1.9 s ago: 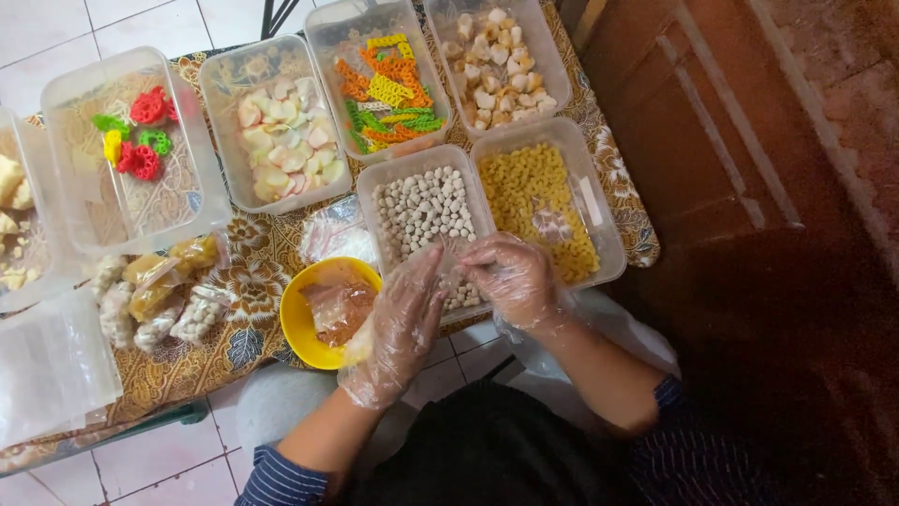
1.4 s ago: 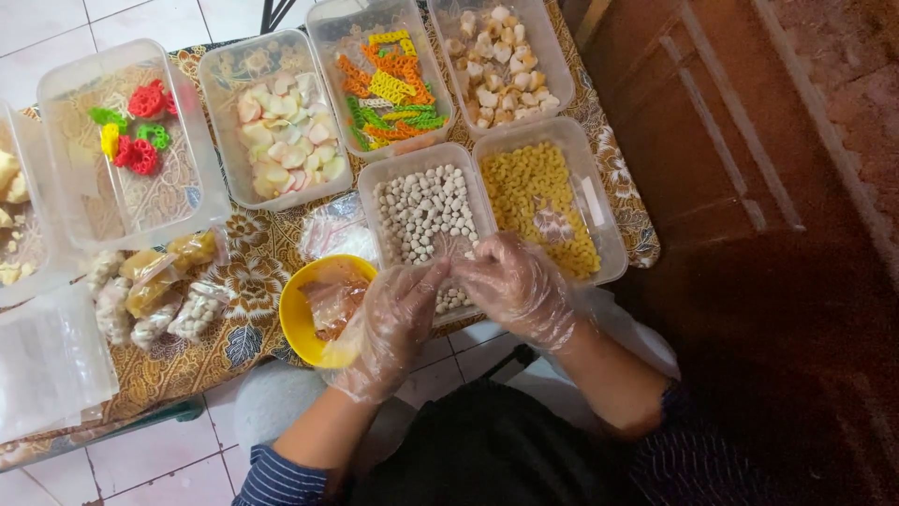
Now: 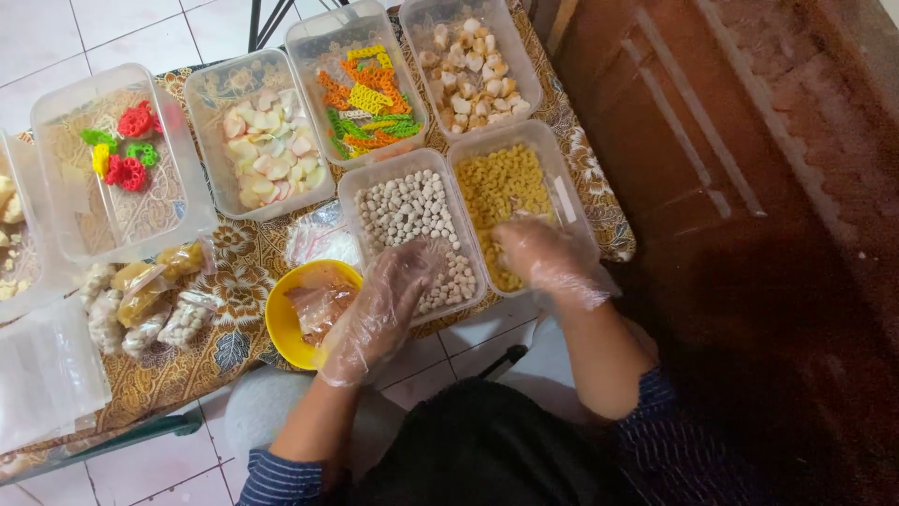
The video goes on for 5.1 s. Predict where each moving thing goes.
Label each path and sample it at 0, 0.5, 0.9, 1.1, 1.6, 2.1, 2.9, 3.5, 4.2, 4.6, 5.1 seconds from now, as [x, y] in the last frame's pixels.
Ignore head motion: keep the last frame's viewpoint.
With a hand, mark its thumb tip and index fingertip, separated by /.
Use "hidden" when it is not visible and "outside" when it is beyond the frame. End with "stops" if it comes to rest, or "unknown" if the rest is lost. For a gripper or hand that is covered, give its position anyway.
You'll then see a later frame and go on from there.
small clear plastic bag: [430, 261] [434, 268] [438, 265] [438, 264] [441, 269] [444, 266] stops
left hand: [433, 280]/[424, 249] [450, 276]/[429, 240] [451, 272]/[433, 238] [454, 273]/[433, 238] [452, 268]/[438, 248] [458, 271]/[441, 236] [457, 274]/[443, 248] stops
right hand: [510, 261]/[506, 242] [501, 219]/[502, 216] [495, 216]/[495, 199] [449, 257]/[448, 248] [498, 236]/[487, 232] [518, 205]/[501, 214] [500, 261]/[495, 245] [456, 251]/[463, 231] [498, 219]/[493, 215] [471, 229]/[473, 208] [500, 263]/[491, 256]

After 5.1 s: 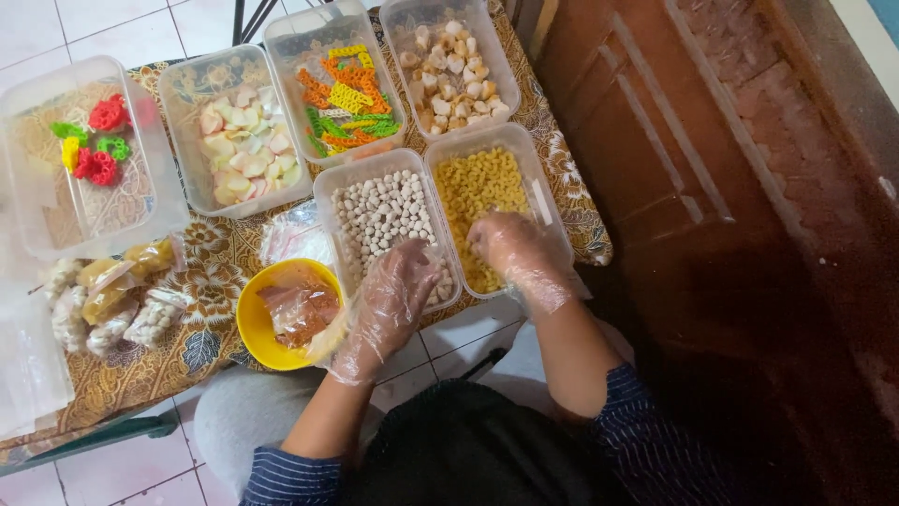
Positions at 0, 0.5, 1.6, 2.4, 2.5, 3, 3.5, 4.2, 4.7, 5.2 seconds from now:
small clear plastic bag: [428, 264] [430, 264] [430, 264] [433, 266] [432, 265] [431, 261] [430, 266] [427, 272] [411, 255] [425, 260]
left hand: [440, 276]/[425, 244] [443, 279]/[427, 244] [443, 277]/[428, 243] [437, 278]/[432, 243] [438, 281]/[430, 242] [445, 273]/[425, 238] [438, 272]/[430, 247] [441, 278]/[426, 260] [428, 261]/[412, 236] [439, 270]/[421, 242]
right hand: [482, 261]/[474, 255] [479, 227]/[482, 226] [477, 219]/[476, 212] [477, 256]/[469, 248] [480, 239]/[475, 226] [457, 224]/[453, 210] [483, 257]/[475, 254] [445, 249]/[447, 242] [477, 255]/[477, 239] [441, 248]/[437, 231]

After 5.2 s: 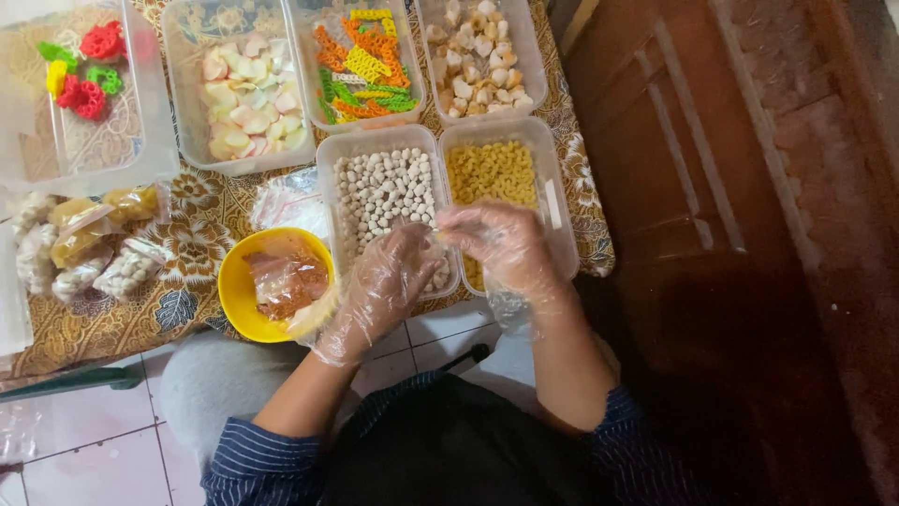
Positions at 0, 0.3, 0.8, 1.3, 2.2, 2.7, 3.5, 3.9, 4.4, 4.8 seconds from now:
left hand: [441, 261]/[427, 230] [433, 254]/[429, 239] [445, 263]/[432, 233] [446, 269]/[429, 234] [453, 272]/[433, 243] [447, 264]/[439, 251] [453, 277]/[438, 249] [454, 284]/[440, 250] [462, 277]/[443, 243] [454, 274]/[445, 258]
right hand: [448, 239]/[446, 220] [482, 222]/[489, 198] [479, 220]/[475, 212] [477, 227]/[479, 201] [441, 252]/[443, 248] [473, 247]/[466, 236] [481, 240]/[482, 219] [485, 231]/[486, 226] [434, 251]/[423, 231] [483, 251]/[482, 231]

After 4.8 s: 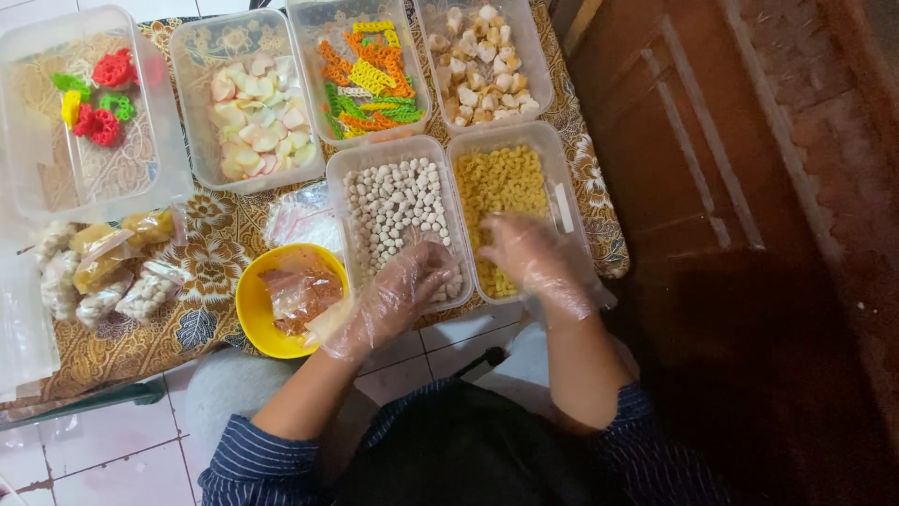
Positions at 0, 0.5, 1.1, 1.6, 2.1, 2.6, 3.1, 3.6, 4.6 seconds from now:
left hand: [460, 278]/[450, 262] [456, 284]/[446, 252] [456, 281]/[443, 257] [448, 283]/[438, 242] [452, 273]/[440, 250] [452, 266]/[446, 260] [458, 279]/[449, 246] stops
right hand: [488, 254]/[486, 234] [466, 244]/[468, 234] [450, 249]/[455, 238] [483, 262]/[476, 248] [459, 237]/[465, 216] [487, 237]/[492, 213] [485, 232]/[489, 224] [473, 228]/[470, 216] [457, 256]/[461, 246]

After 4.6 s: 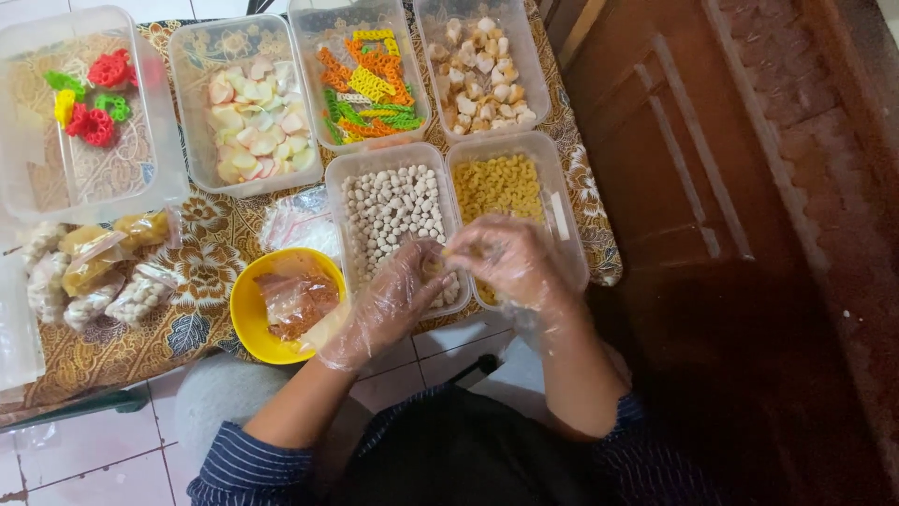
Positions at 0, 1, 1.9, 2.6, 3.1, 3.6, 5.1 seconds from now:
right hand: [453, 260]/[457, 249] [487, 234]/[487, 226] [494, 252]/[494, 247] [491, 254]/[492, 237] [480, 245]/[482, 231] [479, 238]/[482, 207] [491, 268]/[490, 259]

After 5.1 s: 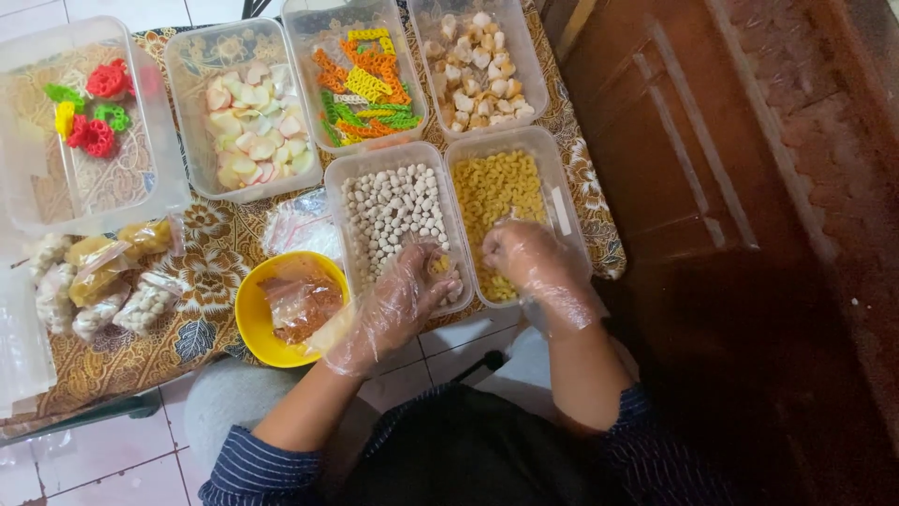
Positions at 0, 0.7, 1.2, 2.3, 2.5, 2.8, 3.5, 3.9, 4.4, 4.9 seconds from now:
small clear plastic bag: [440, 264] [441, 265] [433, 262] [421, 257] [422, 258] [428, 259] [411, 251] [341, 249] [370, 251] [381, 254]
left hand: [460, 285]/[441, 250] [462, 284]/[439, 251] [451, 278]/[446, 250] [451, 274]/[438, 246] [443, 272]/[436, 245] [452, 271]/[440, 240] [427, 259]/[424, 233] [367, 245]/[349, 219] [383, 252]/[369, 220] [405, 258]/[388, 230]
right hand: [493, 265]/[492, 257] [465, 260]/[464, 236] [455, 263]/[453, 252] [490, 263]/[490, 254] [494, 253]/[490, 248] [484, 231]/[489, 221] [504, 228]/[507, 209] [431, 245]/[421, 244] [432, 261]/[426, 261] [436, 242]/[429, 236]

